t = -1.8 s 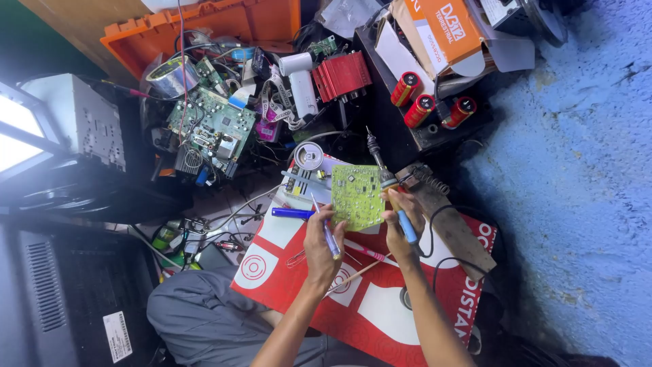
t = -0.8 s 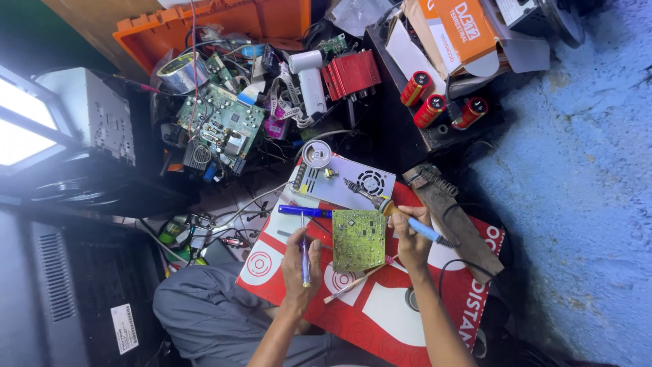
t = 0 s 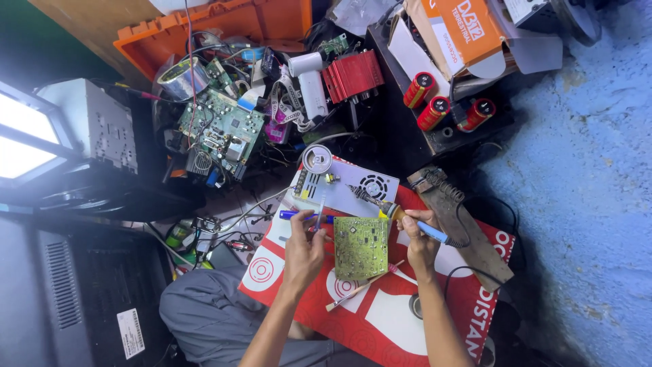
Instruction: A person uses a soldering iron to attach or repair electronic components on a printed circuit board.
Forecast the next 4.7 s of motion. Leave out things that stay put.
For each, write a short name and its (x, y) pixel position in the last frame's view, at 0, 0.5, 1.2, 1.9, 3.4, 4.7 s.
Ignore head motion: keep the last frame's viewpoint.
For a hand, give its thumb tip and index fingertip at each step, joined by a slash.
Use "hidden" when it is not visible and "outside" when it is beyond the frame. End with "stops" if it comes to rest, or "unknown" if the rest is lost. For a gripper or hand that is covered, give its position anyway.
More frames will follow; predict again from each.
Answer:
thin lilac-handled pointed tool: (318, 221) (333, 208) (333, 205) (323, 204) (329, 207) (331, 204)
left hand: (322, 231)/(313, 213) (332, 212)/(333, 205) (327, 209)/(331, 205) (319, 209)/(323, 204) (324, 213)/(329, 210) (327, 211)/(334, 207)
right hand: (407, 216)/(406, 213) (405, 215)/(405, 212) (404, 218)/(405, 216) (401, 221)/(403, 220) (400, 224)/(400, 221) (407, 203)/(406, 204)

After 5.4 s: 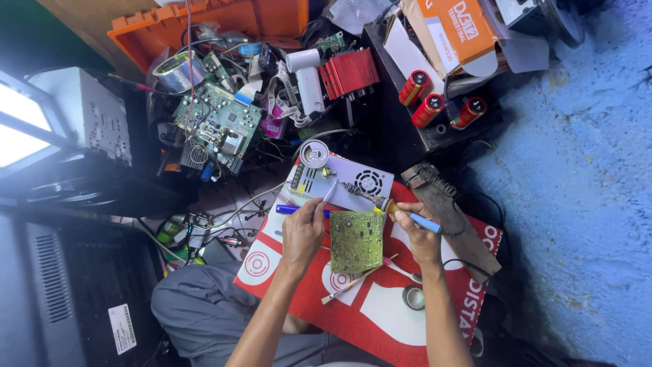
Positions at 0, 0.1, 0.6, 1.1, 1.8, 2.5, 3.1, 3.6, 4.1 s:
right hand: (395, 211)/(398, 203) (394, 212)/(397, 203) (397, 219)/(399, 214) (395, 221)/(398, 219) (397, 219)/(398, 210) (408, 201)/(405, 197) (407, 201)/(404, 197) (400, 209)/(401, 200) (401, 211)/(403, 202)

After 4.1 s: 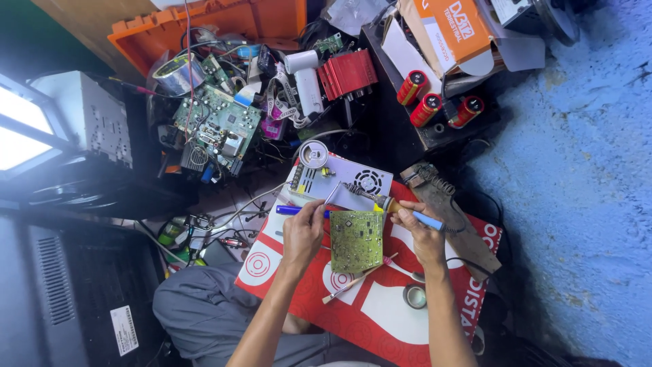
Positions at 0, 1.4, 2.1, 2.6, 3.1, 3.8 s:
right hand: (401, 210)/(402, 201) (397, 221)/(398, 215) (396, 218)/(397, 209) (402, 213)/(401, 204) (401, 209)/(400, 201) (410, 197)/(405, 196)

